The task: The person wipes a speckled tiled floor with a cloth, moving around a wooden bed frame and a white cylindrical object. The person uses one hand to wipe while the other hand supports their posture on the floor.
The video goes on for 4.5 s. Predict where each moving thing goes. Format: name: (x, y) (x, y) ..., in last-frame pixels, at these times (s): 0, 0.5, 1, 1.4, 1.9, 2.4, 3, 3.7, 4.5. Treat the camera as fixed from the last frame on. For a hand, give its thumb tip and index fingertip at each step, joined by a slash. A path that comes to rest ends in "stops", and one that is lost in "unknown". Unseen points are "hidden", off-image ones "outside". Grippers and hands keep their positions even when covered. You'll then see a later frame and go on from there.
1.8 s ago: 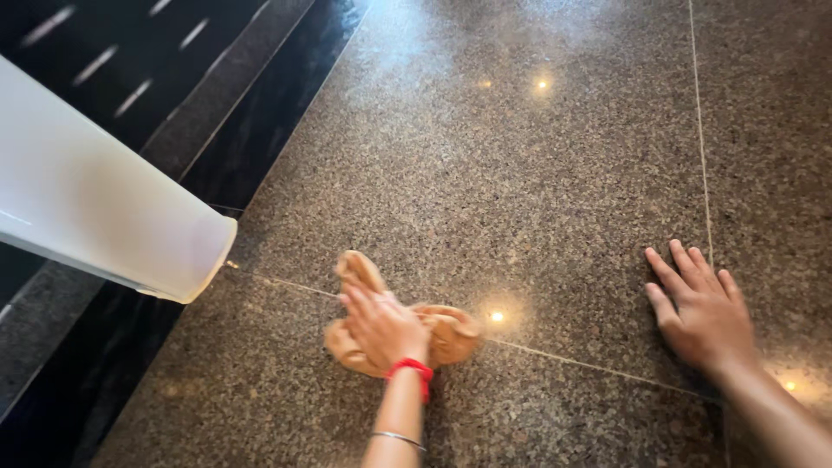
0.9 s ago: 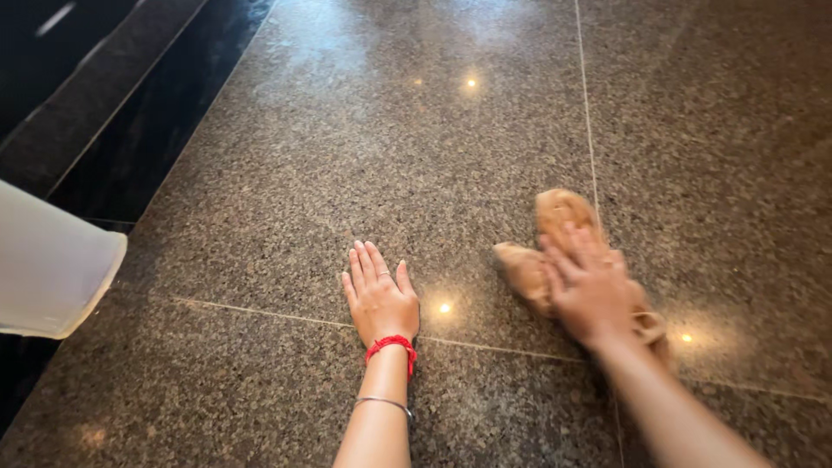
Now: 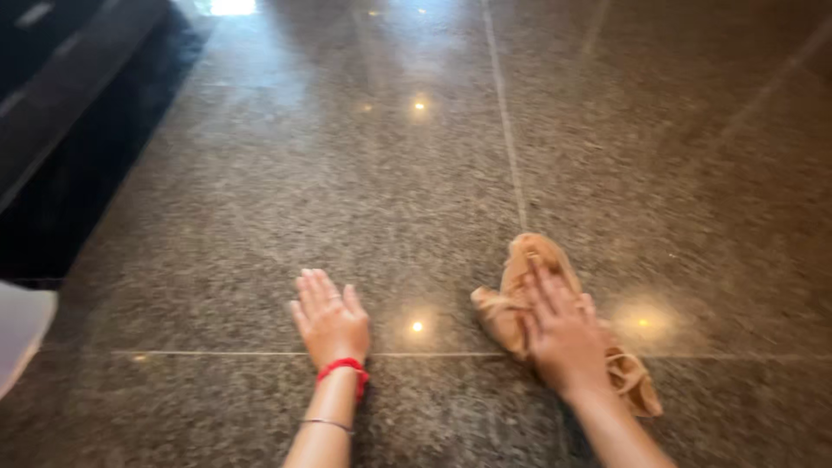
tan cloth: (556, 319) (613, 412) (598, 280) (817, 348) (659, 317) outside (721, 308) (823, 214) (803, 335)
left hand: (351, 285)/(314, 268) (390, 277)/(358, 251) (470, 254)/(432, 231) (492, 248)/(456, 223) (563, 226)/(539, 200) (564, 230)/(545, 203) (571, 221)/(552, 195) (602, 192)/(578, 160) (598, 196)/(572, 165)
right hand: (526, 313)/(533, 275) (573, 407)/(582, 359) (572, 271)/(573, 239) (774, 317)/(797, 291) (628, 303)/(636, 266) outside (693, 309)/(712, 261) (799, 191)/outside (775, 320)/(814, 282)

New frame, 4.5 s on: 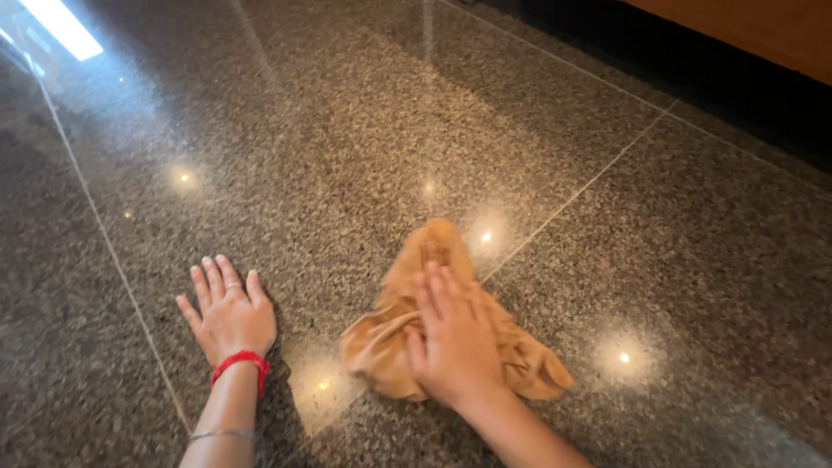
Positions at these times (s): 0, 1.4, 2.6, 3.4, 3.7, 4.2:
tan cloth: (439, 325) (487, 304) (647, 218) (594, 400) (546, 404) outside
left hand: (251, 275)/(214, 256) (255, 279)/(222, 260) (446, 254)/(396, 220) (476, 287)/(472, 254) (483, 323)/(463, 280) (492, 333)/(461, 276)
right hand: (414, 326)/(429, 271) (460, 298)/(470, 254) (618, 212)/(630, 183) (562, 386)/(581, 342) (529, 402)/(541, 358) outside/(780, 442)

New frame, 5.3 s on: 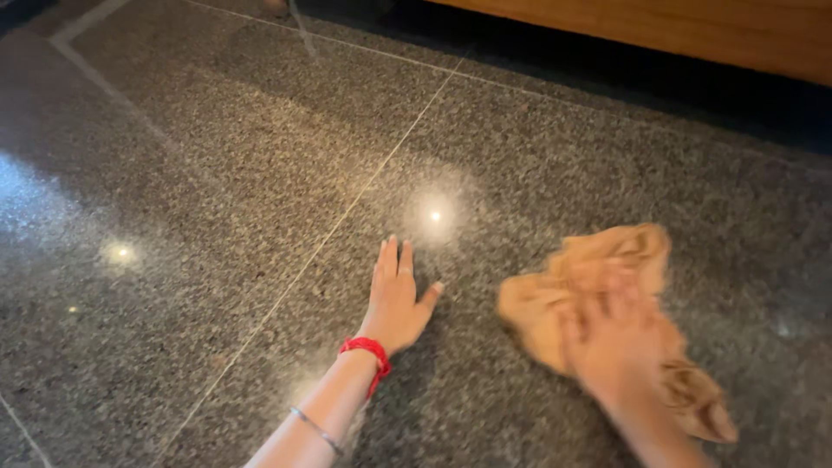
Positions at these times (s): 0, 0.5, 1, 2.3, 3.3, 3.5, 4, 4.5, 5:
tan cloth: (611, 319) (611, 222) (778, 302) outside (622, 289) (561, 393) (625, 236) (338, 371) (402, 289)
left hand: (438, 286)/(399, 242) (442, 324)/(401, 251) (421, 277)/(378, 225) (525, 382)/(461, 351) (516, 419)/(469, 367) (474, 433)/(426, 391) outside outside outside
right hand: (559, 308)/(576, 266) (576, 225)/(582, 190) (734, 321)/(778, 265) outside (588, 315)/(602, 264) (550, 422)/(533, 359) (599, 260)/(613, 211) (316, 414)/(299, 356) (408, 316)/(382, 279)

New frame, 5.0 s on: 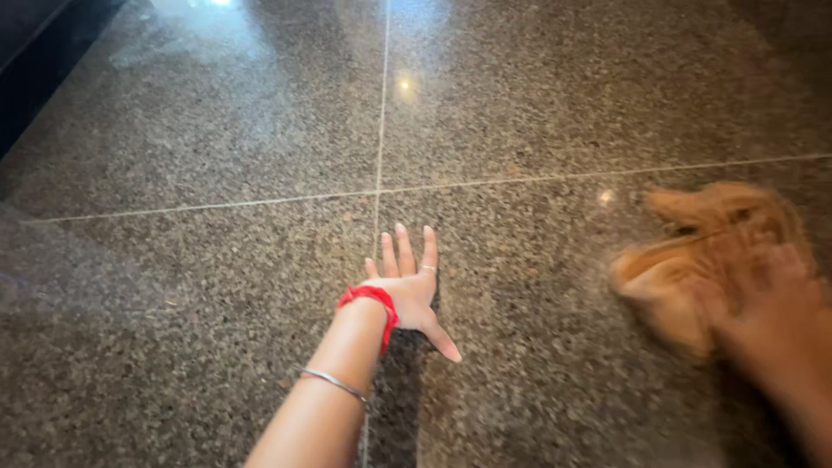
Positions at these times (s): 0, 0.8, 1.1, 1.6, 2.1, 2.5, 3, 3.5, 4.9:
tan cloth: (712, 266) (597, 346) outside (573, 453) outside (709, 192) (438, 180) (589, 352) (371, 270)
left hand: (458, 362)/(423, 226) (471, 362)/(424, 226) (476, 350)/(445, 263) (439, 396)/(445, 316) (412, 345)/(395, 217) (404, 293)/(397, 175) (402, 298)/(378, 182) (407, 305)/(385, 184) (217, 235)/(199, 205)
right hand: (687, 294)/(700, 240) (576, 363)/(557, 308) (806, 407)/(825, 350) outside/(535, 395) (684, 312)/(726, 263) (595, 174)/(633, 145) (417, 195)/(421, 159) (527, 339)/(560, 295) (323, 276)/(343, 244)

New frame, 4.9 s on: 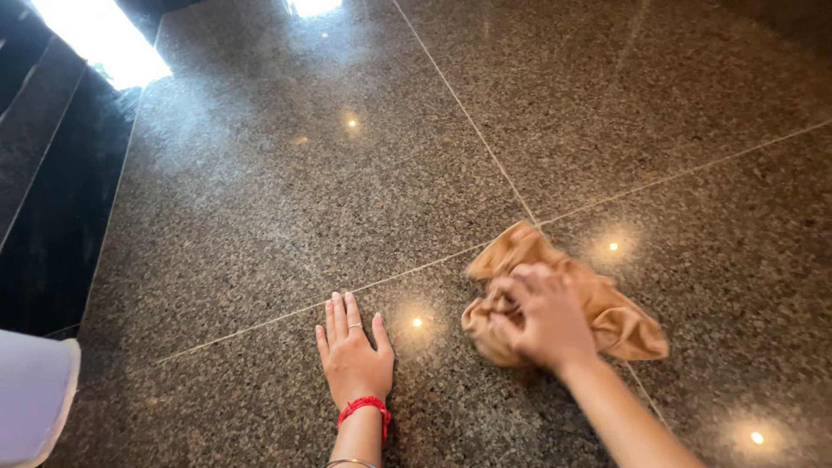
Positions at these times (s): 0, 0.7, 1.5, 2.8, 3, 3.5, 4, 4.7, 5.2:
tan cloth: (553, 302) (713, 335) (770, 353) (490, 281) (478, 270) (642, 178) (444, 158) (467, 151) (383, 165)
left hand: (375, 316)/(343, 292) (373, 317)/(342, 293) (377, 319)/(346, 295) (380, 316)/(350, 287) (362, 278)/(329, 254) (319, 264)/(279, 247) (323, 271)/(284, 253) (289, 258)/(253, 245) (294, 256)/(258, 243)
right hand: (501, 323)/(506, 286) (678, 311)/(720, 290) (704, 341)/(723, 324) (474, 301)/(479, 270) (484, 284)/(474, 250) (629, 183)/(640, 168) (436, 172)/(422, 150) (457, 163)/(449, 139) (373, 181)/(365, 168)

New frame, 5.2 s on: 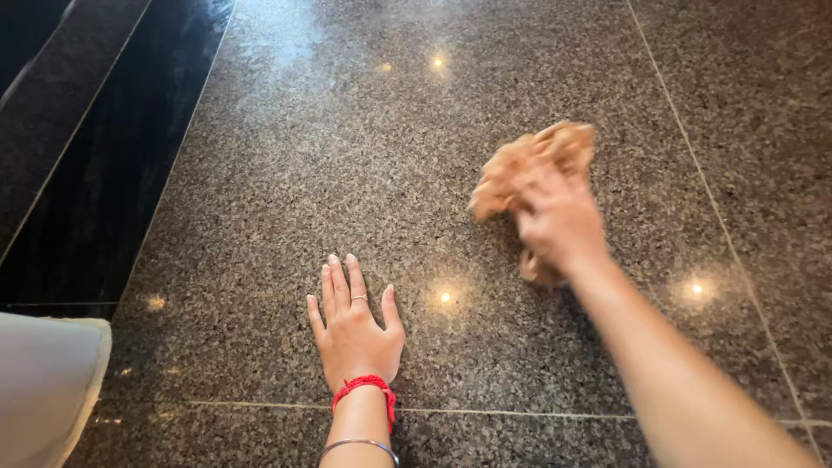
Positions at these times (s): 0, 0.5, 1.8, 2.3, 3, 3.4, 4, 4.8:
tan cloth: (539, 189) (567, 323) (796, 273) (565, 130) (426, 137) (407, 261) (431, 229) (427, 260)
left hand: (388, 290)/(344, 256) (382, 288)/(341, 254) (389, 303)/(346, 266) (396, 306)/(352, 268) (397, 315)/(352, 272) (389, 308)/(344, 271) (385, 307)/(346, 270) (375, 263)/(359, 236)
right hand: (518, 208)/(508, 182) (564, 344)/(546, 331) (786, 259)/(795, 233) (551, 140)/(554, 121) (420, 152)/(414, 142) (432, 284)/(402, 261) (423, 251)/(428, 235) (561, 223)/(567, 185)

